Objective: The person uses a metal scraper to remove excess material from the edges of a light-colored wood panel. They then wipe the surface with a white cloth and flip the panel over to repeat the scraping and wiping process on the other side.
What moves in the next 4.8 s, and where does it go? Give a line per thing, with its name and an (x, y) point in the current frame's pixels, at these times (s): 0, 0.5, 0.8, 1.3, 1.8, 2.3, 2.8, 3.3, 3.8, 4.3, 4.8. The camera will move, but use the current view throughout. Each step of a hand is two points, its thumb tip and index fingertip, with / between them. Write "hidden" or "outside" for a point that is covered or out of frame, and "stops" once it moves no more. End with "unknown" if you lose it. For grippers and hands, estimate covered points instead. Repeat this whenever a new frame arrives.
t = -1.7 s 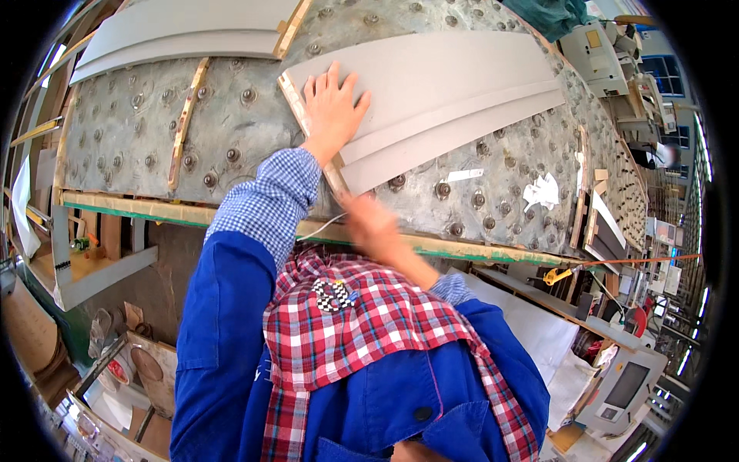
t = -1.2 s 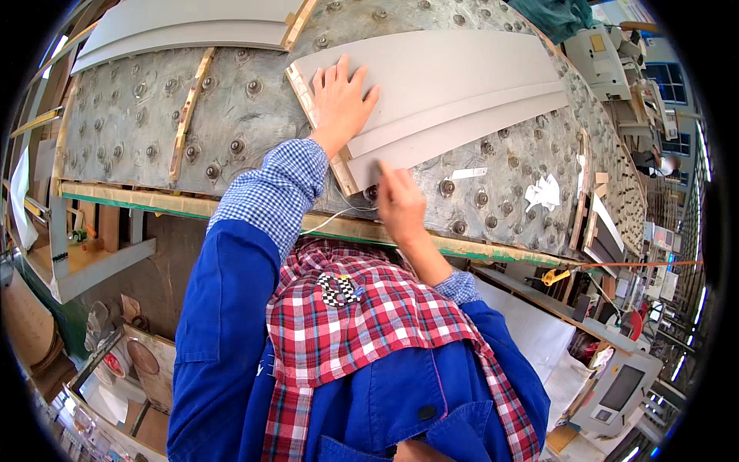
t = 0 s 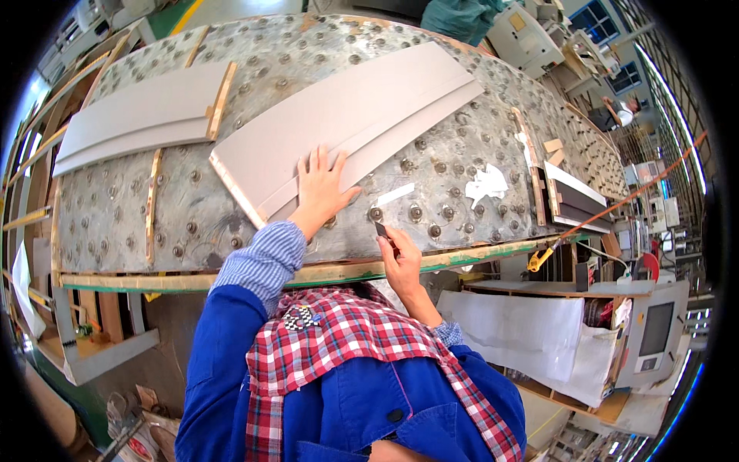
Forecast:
light grey wood panel: (352, 125) (330, 156) (289, 193) (255, 221) (239, 232) (281, 224) (294, 213) (291, 209) (289, 202) stops
metal scraper: (382, 232) (420, 215) (445, 185) (421, 150) (423, 160) (419, 147) (416, 155) (407, 154) (429, 134) (380, 131) (385, 132)
left hand: (356, 187)/(344, 152) (279, 249)/(273, 213) (212, 299)/(199, 263) (257, 297)/(238, 267) (185, 329)/(152, 308) (152, 339)/(125, 322) (126, 302)/(117, 295) (344, 283)/(367, 270) (322, 154)/(325, 141) (307, 142)/(303, 136) (300, 140)/(294, 134)
right hand: (381, 240)/(382, 227) (418, 218)/(421, 208) (445, 186)/(446, 177) (420, 141)/(420, 137) (421, 149)/(426, 145) (418, 146)/(420, 142) (410, 158)/(413, 153) (404, 156)/(407, 151) (425, 137)/(426, 133) (382, 141)/(382, 140) (388, 141)/(390, 142)

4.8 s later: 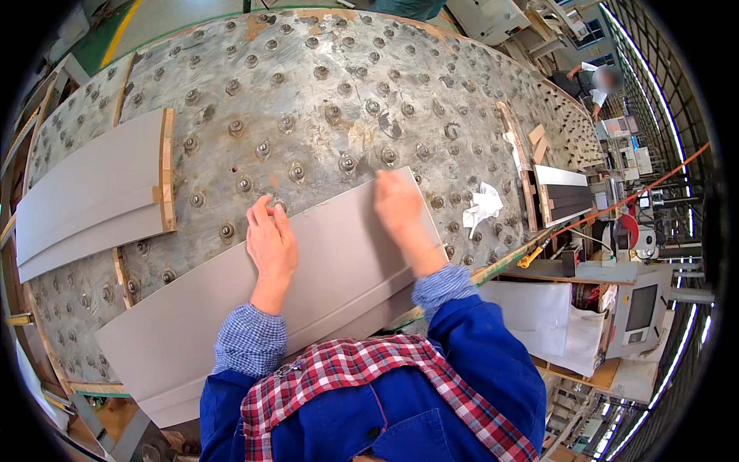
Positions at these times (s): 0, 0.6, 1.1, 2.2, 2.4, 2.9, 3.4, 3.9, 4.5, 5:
light grey wood panel: (277, 289) (277, 289) (277, 289) (277, 289) (277, 289) (277, 289) (277, 289) (277, 289) (295, 278) (339, 254)
metal scraper: (373, 171) (318, 186) (290, 202) (290, 212) (378, 173) (372, 173) (402, 167) (442, 166) (408, 195) (409, 132)
left hand: (279, 208)/(269, 198) (275, 205)/(265, 197) (276, 204)/(263, 195) (283, 206)/(266, 194) (281, 208)/(264, 197) (280, 208)/(264, 197) (280, 207)/(265, 196) (279, 203)/(270, 195) (168, 295)/(143, 281) (259, 262)/(221, 249)
right hand: (378, 183)/(379, 181) (323, 206)/(321, 198) (301, 207)/(299, 198) (299, 224)/(294, 214) (380, 183)/(379, 177) (388, 180)/(386, 169) (410, 174)/(409, 164) (437, 172)/(439, 166) (407, 200)/(409, 192) (417, 139)/(415, 132)

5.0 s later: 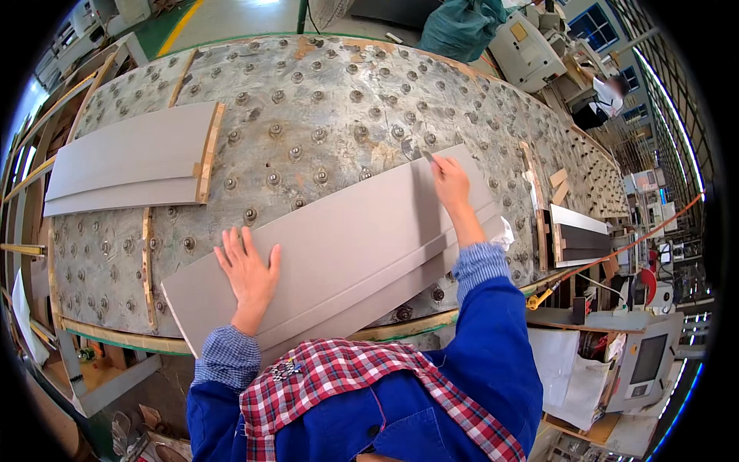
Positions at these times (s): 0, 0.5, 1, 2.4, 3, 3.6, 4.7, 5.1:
light grey wood panel: (346, 254) (350, 249) (350, 249) (350, 249) (345, 262) (372, 246) (376, 242) (376, 242)
metal scraper: (428, 157) (374, 175) (421, 149) (306, 197) (328, 186) (406, 148) (294, 197) (349, 167)
left hand: (273, 249)/(242, 229) (290, 244)/(252, 224) (287, 243)/(253, 221) (267, 243)/(241, 221) (204, 298)/(180, 294) (260, 275)/(232, 268) (276, 288)/(244, 271) (286, 289)/(250, 271)
right hand: (435, 164)/(434, 158) (378, 184)/(378, 184) (420, 162)/(418, 160) (310, 205)/(309, 199) (331, 190)/(331, 193) (394, 164)/(394, 167) (289, 214)/(289, 210) (347, 174)/(350, 175)

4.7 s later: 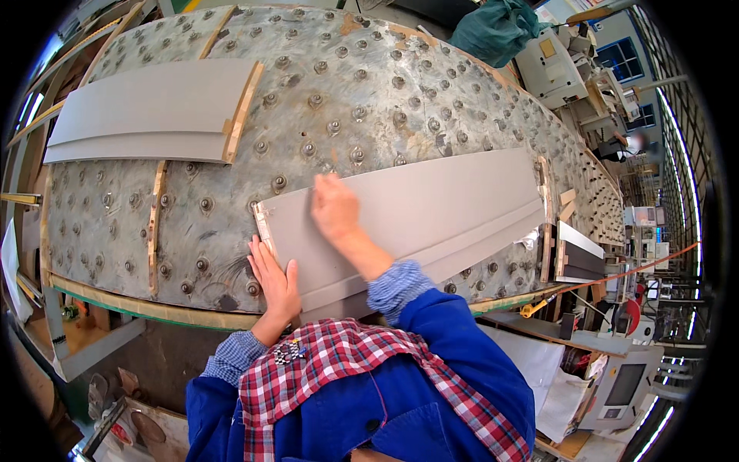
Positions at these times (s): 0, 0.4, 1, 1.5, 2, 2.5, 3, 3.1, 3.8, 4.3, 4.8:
light grey wood panel: (410, 231) (410, 231) (410, 231) (410, 231) (410, 231) (410, 231) (410, 231) (410, 231) (439, 215) (412, 217) (371, 236)
metal scraper: (324, 171) (382, 149) (329, 166) (323, 170) (300, 180) (286, 203) (243, 228) (267, 183) (508, 212) (538, 224) hidden
white cloth: (530, 239) (530, 239) (530, 239) (530, 239) (530, 239) (530, 239) (530, 239) (530, 239) (530, 239) (529, 230) (521, 193)
left hand: (293, 262)/(260, 241) (304, 264)/(268, 241) (303, 263)/(270, 241) (303, 262)/(274, 238) (306, 261)/(276, 237) (307, 261)/(277, 236) (306, 265)/(287, 237) (302, 259)/(275, 236) (360, 306)/(363, 267) (324, 316)/(333, 281) (264, 332)/(265, 298)
right hand: (317, 187)/(317, 183) (380, 156)/(381, 157) (325, 175)/(324, 172) (322, 181)/(321, 174) (297, 194)/(295, 184) (289, 205)/(288, 194) (247, 231)/(244, 223) (269, 196)/(273, 192) (508, 211)/(511, 216) (543, 228)/(543, 228) (509, 196)/(507, 189)

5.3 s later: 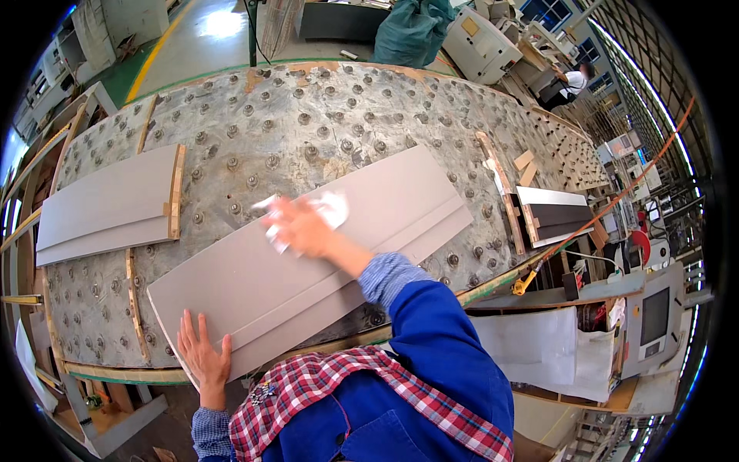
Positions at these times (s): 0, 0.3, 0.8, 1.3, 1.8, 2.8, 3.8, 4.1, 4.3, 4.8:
light grey wood panel: (318, 254) (324, 255) (297, 265) (310, 246) stops
white cloth: (309, 216) (449, 176) (423, 174) (220, 241) (164, 317) (487, 207) (308, 312) (449, 224) (469, 204) (311, 312)
left hand: (225, 339)/(200, 315) (224, 336)/(197, 312) (205, 330)/(180, 321) (198, 338)/(171, 335) (184, 346)/(157, 348) (174, 332)/(155, 328) (172, 330)/(158, 322) (172, 330)/(158, 322) (175, 333)/(163, 323) (153, 341)/(156, 323)
right hand: (280, 240)/(269, 228) (435, 175)/(437, 168) (422, 175)/(425, 158) (228, 252)/(217, 231) (186, 341)/(167, 335) (496, 204)/(500, 190) (322, 314)/(305, 309) (452, 238)/(449, 222) (473, 222)/(470, 211) (336, 310)/(321, 292)

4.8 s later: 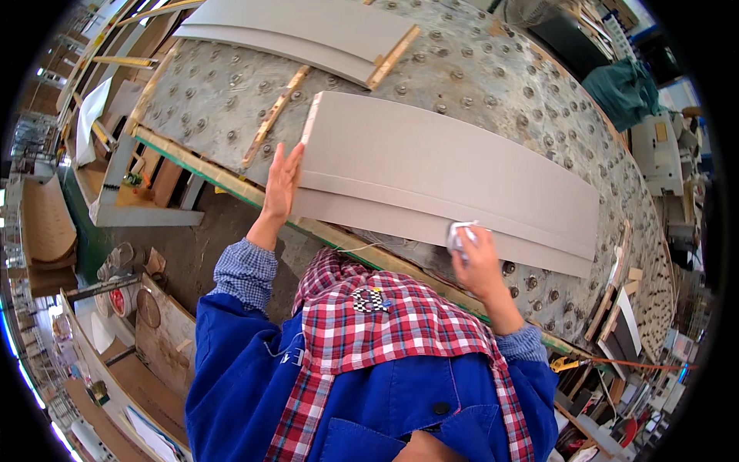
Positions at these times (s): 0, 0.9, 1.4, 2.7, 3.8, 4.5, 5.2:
light grey wood panel: (456, 179) (456, 179) (456, 179) (455, 182) (410, 169) (400, 171) (399, 165)
white cloth: (461, 237) (300, 165) (434, 186) (595, 298) stops
left hand: (275, 152)/(283, 142) (289, 179)/(284, 172) (295, 187)/(284, 173) (387, 253)/(388, 211) (350, 214)/(347, 178) (329, 234)/(326, 208) (241, 188)/(247, 196)
right hand: (459, 254)/(462, 230) (321, 183)/(306, 168) (422, 220)/(431, 202) (499, 269)/(507, 224) (434, 263)/(443, 224) stops

